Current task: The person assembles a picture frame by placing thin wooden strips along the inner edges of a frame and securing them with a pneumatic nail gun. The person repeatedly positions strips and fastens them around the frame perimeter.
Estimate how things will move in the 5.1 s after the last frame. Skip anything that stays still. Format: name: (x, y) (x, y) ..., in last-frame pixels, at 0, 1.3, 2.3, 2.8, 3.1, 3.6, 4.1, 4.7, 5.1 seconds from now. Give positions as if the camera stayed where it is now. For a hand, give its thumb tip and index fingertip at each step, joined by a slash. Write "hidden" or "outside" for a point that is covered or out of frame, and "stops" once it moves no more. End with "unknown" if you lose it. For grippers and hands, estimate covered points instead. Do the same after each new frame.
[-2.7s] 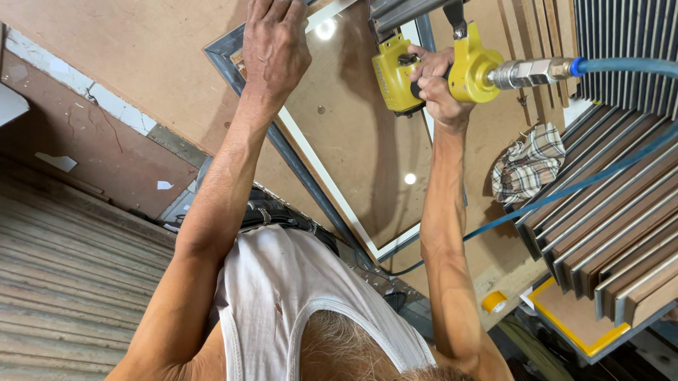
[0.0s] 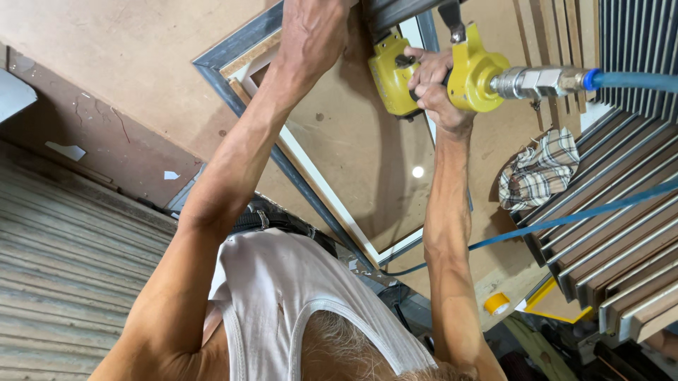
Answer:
yellow pneumatic nail gun: (432, 70) (410, 181) (422, 279) (426, 284) (416, 287) stops
blue-gray picture frame with white border: (344, 127) (355, 133) (322, 112) (355, 147) stops
short wooden strip: (278, 40) (266, 24) stops
long thin wooden strip: hidden hidden hidden hidden hidden (392, 99) (393, 94) (385, 71) (381, 83)
left hand: (331, 19)/(342, 5) (252, 48)/(250, 30) outside unknown
right hand: (423, 93)/(435, 85) (401, 201)/(411, 196) (420, 282)/(437, 286) (428, 286)/(438, 292) (417, 291)/(423, 294) (422, 291)/(431, 293) (423, 288)/(431, 291) (420, 291)/(428, 293) (418, 290)/(422, 292)

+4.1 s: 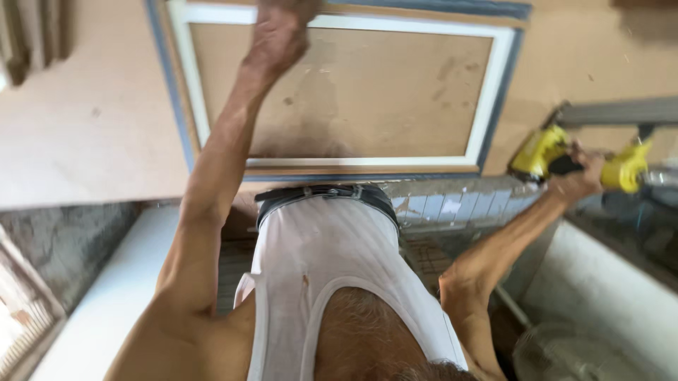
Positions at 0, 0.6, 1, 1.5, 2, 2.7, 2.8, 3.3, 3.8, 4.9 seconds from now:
yellow pneumatic nail gun: (581, 153) (583, 153) (578, 155) (575, 157) (576, 159) (578, 152) (582, 149) (557, 132) (527, 113) (468, 90)
long thin wooden strip: (350, 11) (317, 5) (332, 16) (335, 15) (322, 17) (319, 15) (318, 16) (316, 18) (313, 19) (311, 22)
left hand: (289, 18)/(311, 6) (285, 13)/(299, 4) (277, 19)/(287, 12) (295, 19)/(302, 4) (340, 21)/(344, 14) (351, 20)/(359, 10) unknown
right hand: (586, 153)/(603, 148) (584, 157)/(600, 153) (578, 158)/(588, 157) (577, 159)/(584, 157) (575, 162)/(581, 163) (584, 153)/(594, 149) (582, 156)/(611, 142) unknown

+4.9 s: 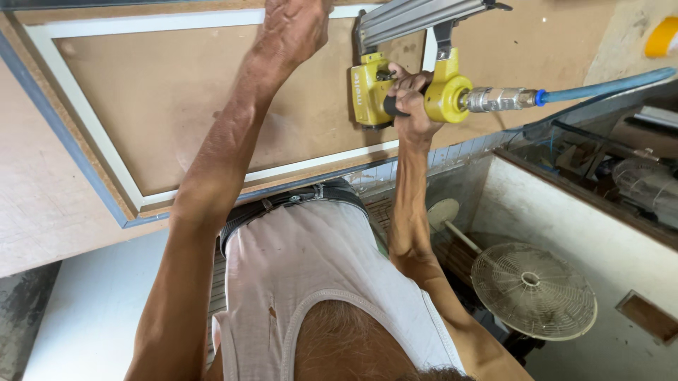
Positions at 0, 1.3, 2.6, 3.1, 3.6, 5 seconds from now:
yellow pneumatic nail gun: (408, 83) (248, 87) (512, 83) (515, 74) stops
blue-gray picture frame with white border: (244, 106) (288, 89) (273, 70) (297, 112) (198, 97) outside
long thin wooden strip: (222, 6) outside outside hidden hidden hidden
left hand: (309, 8)/(318, 9) (154, 3)/(170, 14) (125, 104)/(81, 88) (134, 183)/(112, 170) (29, 159)/outside outside
right hand: (406, 93)/(413, 98) (250, 91)/(256, 84) (549, 83)/(545, 89) (505, 95)/(494, 105) (368, 117)/(365, 95) outside

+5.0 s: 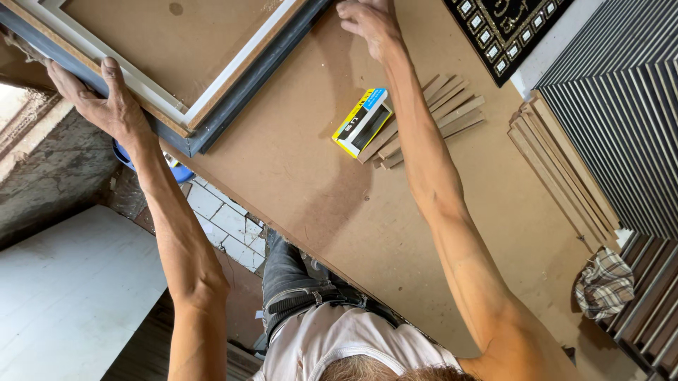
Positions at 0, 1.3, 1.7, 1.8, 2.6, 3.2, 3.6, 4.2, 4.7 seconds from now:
yellow pneumatic nail gun: outside outside outside outside outside outside outside (571, 380) outside
blue-gray picture frame with white border: hidden hidden (616, 228) (558, 239) (485, 287) stops
long thin wooden strip: hidden (557, 207) (557, 207) (557, 207) (557, 207) (543, 195) (546, 199) (550, 207) (526, 229)
left hand: (107, 47)/(29, 42) (619, 37)/(612, 33) (451, 117)/(445, 112) (398, 147)/(392, 144) (463, 196)/(469, 191) (510, 189)/(523, 178) unknown

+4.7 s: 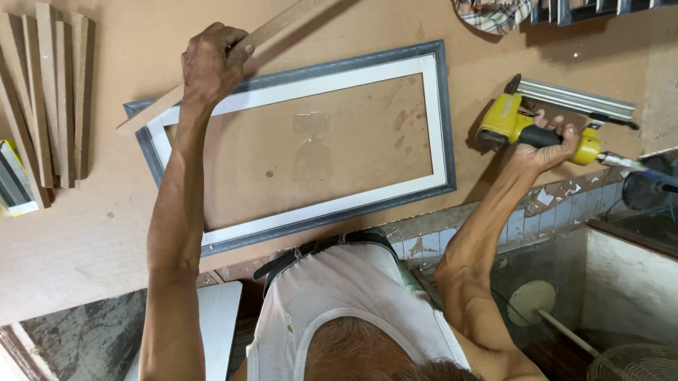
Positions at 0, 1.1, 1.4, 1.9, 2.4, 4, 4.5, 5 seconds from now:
yellow pneumatic nail gun: (542, 125) (537, 110) (524, 104) (510, 96) (522, 98) (516, 97) stops
long thin wooden strip: (244, 51) (286, 91) (274, 94) (296, 84) (278, 88) hidden (258, 97) (258, 93)
left hand: (247, 47)/(245, 43) (281, 95)/(285, 87) (277, 97)/(279, 88) (284, 87)/(283, 81) (302, 91)/(298, 80) unknown
right hand: (571, 124)/(575, 125) (556, 105)/(557, 111) (539, 100)/(550, 92) (548, 78)/(552, 80) (538, 96)/(558, 87) (540, 94)/(545, 93) (541, 96)/(549, 91) (539, 94)/(550, 89)

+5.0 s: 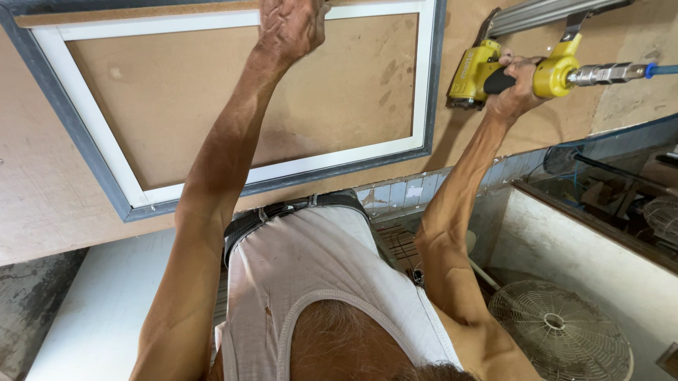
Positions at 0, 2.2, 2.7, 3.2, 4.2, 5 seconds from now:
yellow pneumatic nail gun: (516, 66) (357, 67) (322, 79) (265, 73) (360, 81) (522, 129)
blue-gray picture frame with white border: (249, 97) (249, 97) (235, 97) (219, 98) (168, 115) hidden
long thin wooden strip: (212, 7) (279, 3) (248, 1) outside outside hidden
left hand: (323, 2)/(320, 2) (271, 8)/(270, 12) unknown
right hand: (526, 61)/(537, 58) (358, 79)/(362, 78) (319, 85)/(324, 78) (267, 80)/(276, 62) (361, 92)/(373, 72) (517, 140)/(532, 127)

